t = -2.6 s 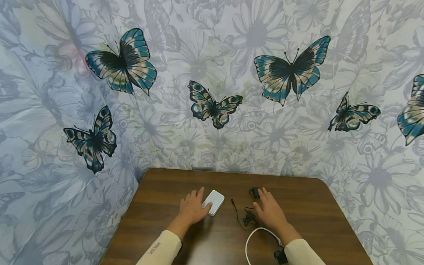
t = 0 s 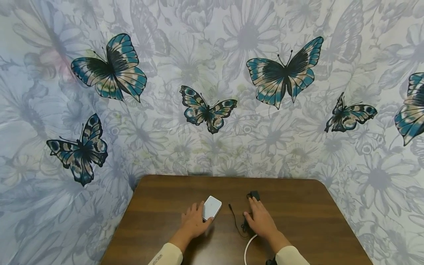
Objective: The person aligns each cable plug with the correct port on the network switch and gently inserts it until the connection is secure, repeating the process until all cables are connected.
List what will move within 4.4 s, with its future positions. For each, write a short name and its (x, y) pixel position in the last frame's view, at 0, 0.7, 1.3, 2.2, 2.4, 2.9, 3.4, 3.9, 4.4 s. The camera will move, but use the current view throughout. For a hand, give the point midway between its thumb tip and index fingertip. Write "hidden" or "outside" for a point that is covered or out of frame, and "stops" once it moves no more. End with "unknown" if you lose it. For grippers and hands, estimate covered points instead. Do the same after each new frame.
right hand: (247, 207) (244, 210) (241, 211) (240, 213) (240, 213) (239, 213) (238, 214) (237, 216) (234, 220)

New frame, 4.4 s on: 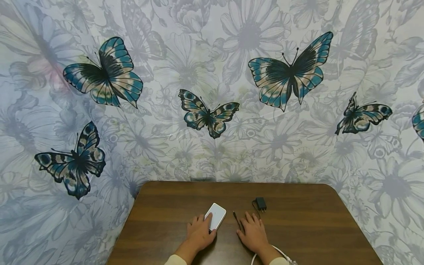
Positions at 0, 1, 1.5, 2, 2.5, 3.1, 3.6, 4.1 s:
black power adapter with cable: (251, 223) (260, 221) stops
right hand: (238, 228) (245, 227) (247, 225) (248, 229) (244, 232) (240, 228) stops

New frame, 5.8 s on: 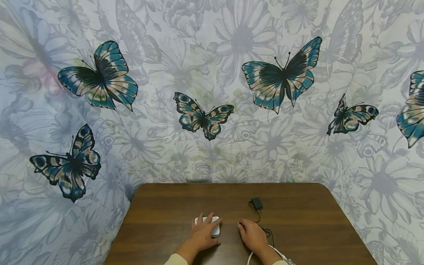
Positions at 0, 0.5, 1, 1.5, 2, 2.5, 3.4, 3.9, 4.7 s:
white network switch: (209, 226) (209, 226) (209, 227) (209, 227) (208, 225) (212, 227) (216, 229) stops
right hand: (238, 227) (237, 229) (239, 226) (237, 229) (234, 229) (232, 229) (227, 228) (224, 229) (224, 231)

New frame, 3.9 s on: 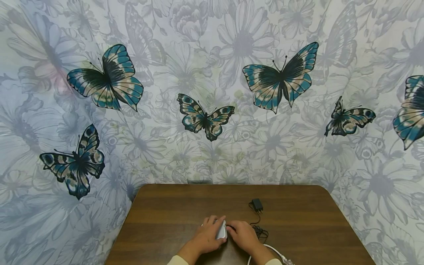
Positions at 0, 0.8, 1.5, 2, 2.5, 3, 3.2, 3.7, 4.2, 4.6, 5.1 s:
left hand: (226, 230) (225, 233) (226, 231) (223, 232) (221, 234) (222, 232) (223, 232) (222, 232) (221, 230) (220, 230) (217, 229)

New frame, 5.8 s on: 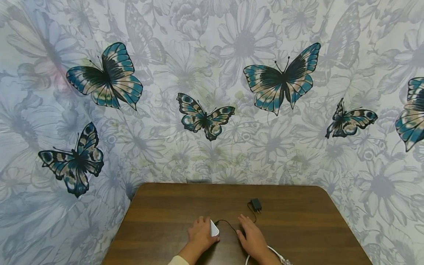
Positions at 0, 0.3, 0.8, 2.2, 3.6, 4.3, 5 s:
white ethernet cable: (268, 247) (268, 247) (268, 247) (268, 247) (268, 247) (256, 262) outside
left hand: (213, 233) (214, 231) (216, 223) (225, 231) (222, 234) stops
right hand: (237, 227) (239, 227) (245, 226) (257, 230) (264, 254) outside (263, 261)

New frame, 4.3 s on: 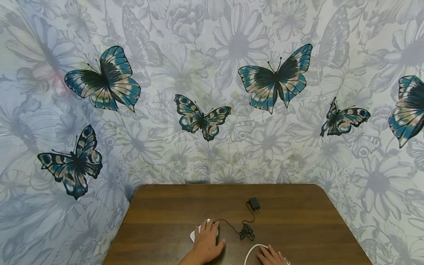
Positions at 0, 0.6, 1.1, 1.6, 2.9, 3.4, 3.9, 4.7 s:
white ethernet cable: (256, 245) (256, 248) (256, 247) (256, 245) (256, 245) (255, 235) (247, 233) (239, 235)
right hand: outside (262, 257) unknown

